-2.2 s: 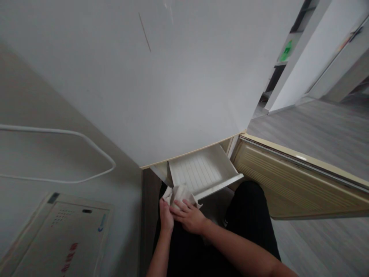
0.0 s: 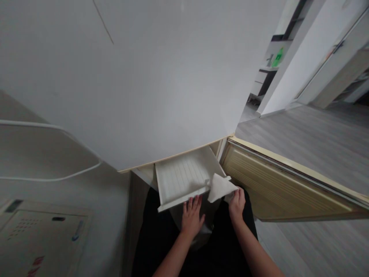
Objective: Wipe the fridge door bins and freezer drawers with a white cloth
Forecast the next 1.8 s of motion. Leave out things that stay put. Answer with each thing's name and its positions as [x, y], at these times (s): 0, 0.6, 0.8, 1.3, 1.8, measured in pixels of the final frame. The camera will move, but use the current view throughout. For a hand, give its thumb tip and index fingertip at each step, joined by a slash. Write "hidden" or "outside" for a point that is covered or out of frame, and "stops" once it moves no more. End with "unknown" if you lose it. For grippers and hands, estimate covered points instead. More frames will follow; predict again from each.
white cloth: [220, 188] [209, 187] [209, 189] [204, 190] [195, 198]
white plastic freezer drawer: [189, 177] [185, 162] [184, 158] stops
left hand: [201, 213]/[201, 197] [193, 180]/[192, 164] [191, 174]/[189, 157] [200, 186]/[204, 192] [196, 194]/[195, 186]
right hand: [236, 189]/[232, 189] [221, 188]/[217, 191] [219, 188]/[216, 192] [210, 194]/[209, 198] [199, 196]/[193, 195]

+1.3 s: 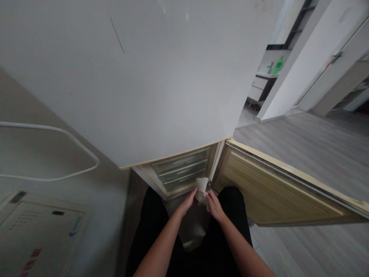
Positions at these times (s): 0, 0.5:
white cloth: [202, 190] [192, 198]
left hand: [198, 187]/[201, 192] [193, 193]/[192, 186]
right hand: [207, 194]/[206, 198] [196, 196]/[190, 194]

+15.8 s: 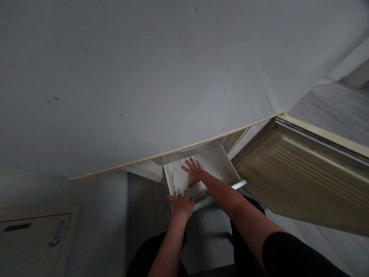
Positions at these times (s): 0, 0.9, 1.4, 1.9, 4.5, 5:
white cloth: [186, 176] [184, 175] [209, 169] hidden [175, 176] [184, 190]
left hand: [193, 198]/[186, 192] [192, 200]/[186, 196] [194, 199]/[186, 196] [188, 201]/[183, 195] [193, 200]/[187, 196] [193, 200]/[188, 200]
right hand: [189, 187]/[183, 167] [182, 191]/[175, 178] [215, 188]/[210, 161] unknown

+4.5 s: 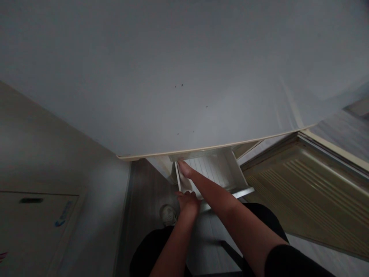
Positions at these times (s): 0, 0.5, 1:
white cloth: [183, 174] [190, 189] [226, 177]
right hand: [175, 159]/[170, 165] [186, 197]/[188, 199] [228, 180]/[229, 181]

